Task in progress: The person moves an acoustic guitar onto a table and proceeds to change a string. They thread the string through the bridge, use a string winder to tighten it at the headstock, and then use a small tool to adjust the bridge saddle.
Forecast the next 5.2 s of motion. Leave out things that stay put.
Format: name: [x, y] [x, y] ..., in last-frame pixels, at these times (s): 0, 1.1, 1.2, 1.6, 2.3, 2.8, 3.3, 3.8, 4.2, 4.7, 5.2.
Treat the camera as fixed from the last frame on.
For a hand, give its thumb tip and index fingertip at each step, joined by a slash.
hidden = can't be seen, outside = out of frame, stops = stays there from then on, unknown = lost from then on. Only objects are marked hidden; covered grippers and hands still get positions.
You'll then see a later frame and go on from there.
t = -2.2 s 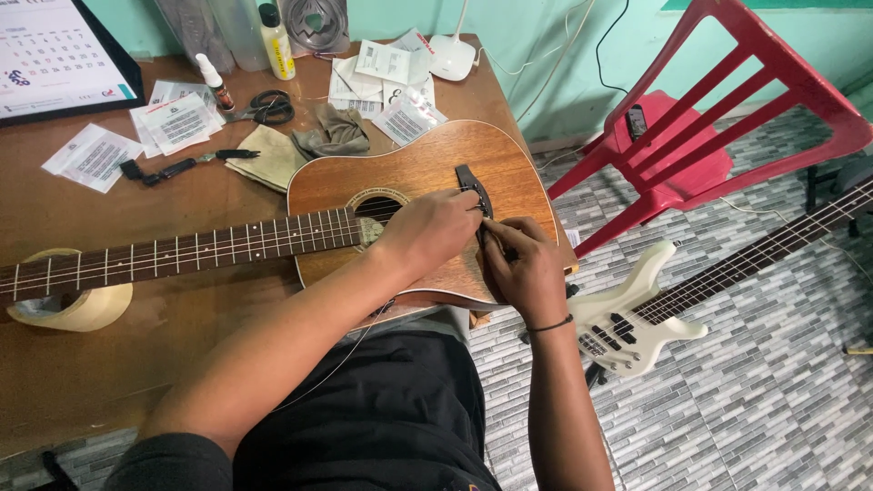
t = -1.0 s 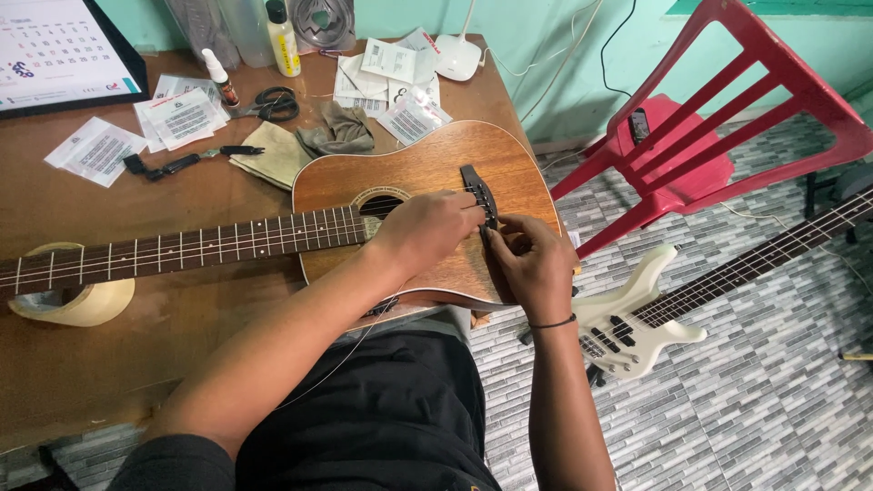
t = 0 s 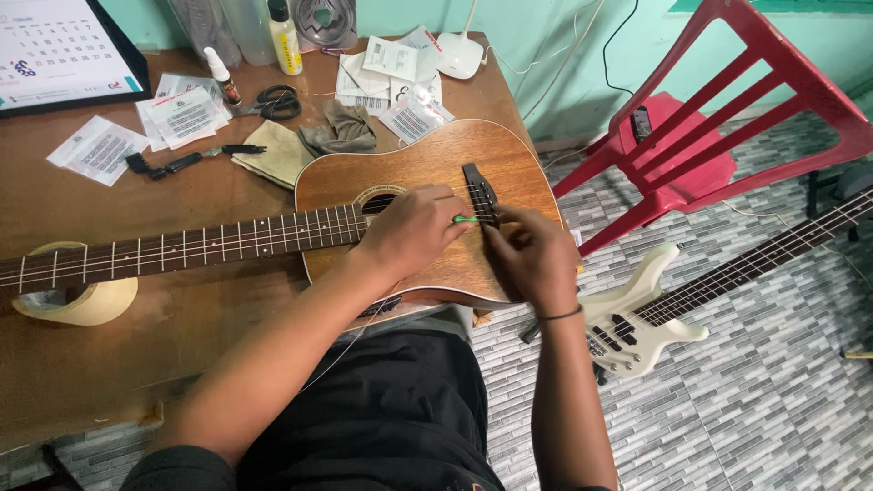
small green-handled screwdriver: [468, 220] hidden hidden [473, 224] [474, 224] [474, 224] [474, 222] [472, 220] [453, 199] [248, 153] [209, 194]
small black bridge pin: hidden hidden hidden hidden hidden hidden [497, 214] [503, 211] [502, 188] [370, 132] [234, 115]
left hand: [471, 228]/[466, 220] [469, 223]/[467, 228] [470, 224]/[470, 228] [454, 233]/[454, 241] [460, 230]/[462, 238] [456, 235]/[456, 243] [456, 233]/[450, 240] [460, 229]/[453, 228] [450, 207]/[445, 199] [264, 150]/[259, 144] [185, 187]/[189, 186]
right hand: [492, 231]/[500, 209] [508, 242]/[492, 222] [507, 244]/[492, 223] [505, 245]/[491, 222] [507, 245]/[492, 222] [506, 245]/[492, 223] [498, 222]/[495, 205] [504, 208]/[504, 202] [508, 186]/[510, 183] [371, 121]/[375, 118] [235, 123]/[237, 121]

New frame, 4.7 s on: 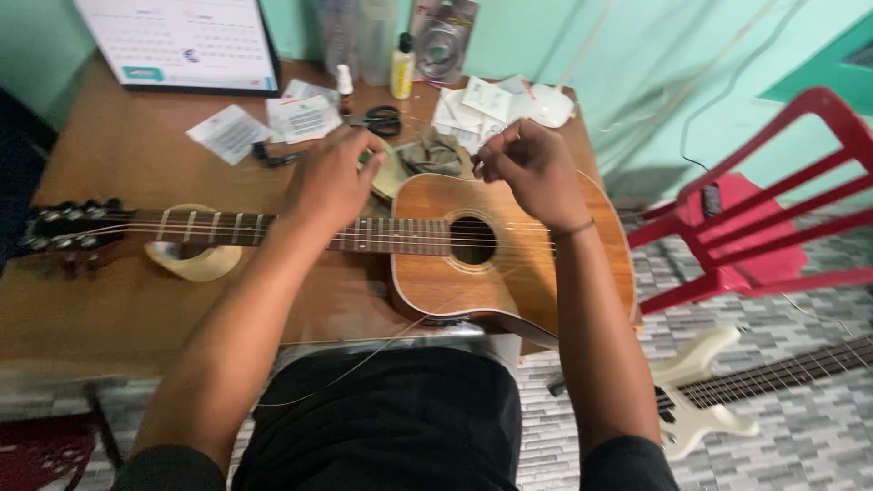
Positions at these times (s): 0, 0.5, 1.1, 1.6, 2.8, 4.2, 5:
small green-handled screwdriver: [367, 158] [309, 187] [304, 179] [300, 173] stops
loose guitar string: [357, 366] [357, 366] [357, 366] [398, 354] [538, 249] [252, 284] [159, 102]
small black bridge pin: [477, 160] [350, 124] [341, 115] hidden [329, 141] stops
left hand: [381, 159]/[377, 152] [291, 178]/[294, 177] [327, 171]/[314, 170] [515, 264]/[486, 255] [522, 258]/[514, 261] [81, 294]/[153, 222] [84, 104]/[100, 119]
right hand: [482, 151]/[486, 149] [350, 130]/[351, 130] [342, 120]/[342, 118] [587, 215]/[590, 211] [586, 255]/[573, 247] [227, 361]/[227, 357] [275, 115]/[274, 113]

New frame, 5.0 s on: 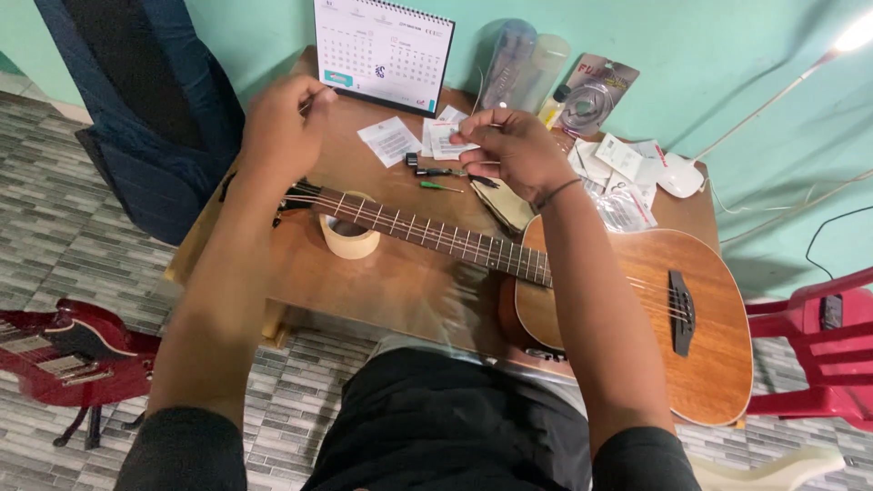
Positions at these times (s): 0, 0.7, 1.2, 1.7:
loose guitar string: [396, 110] [402, 158] [346, 116] [346, 116]
left hand: [329, 100]/[331, 112] [348, 147]/[338, 124] [488, 229]/[485, 229] [534, 267]/[494, 251]
right hand: [464, 136]/[462, 135] [459, 165]/[460, 168] [540, 223]/[550, 197] [536, 281]/[554, 238]

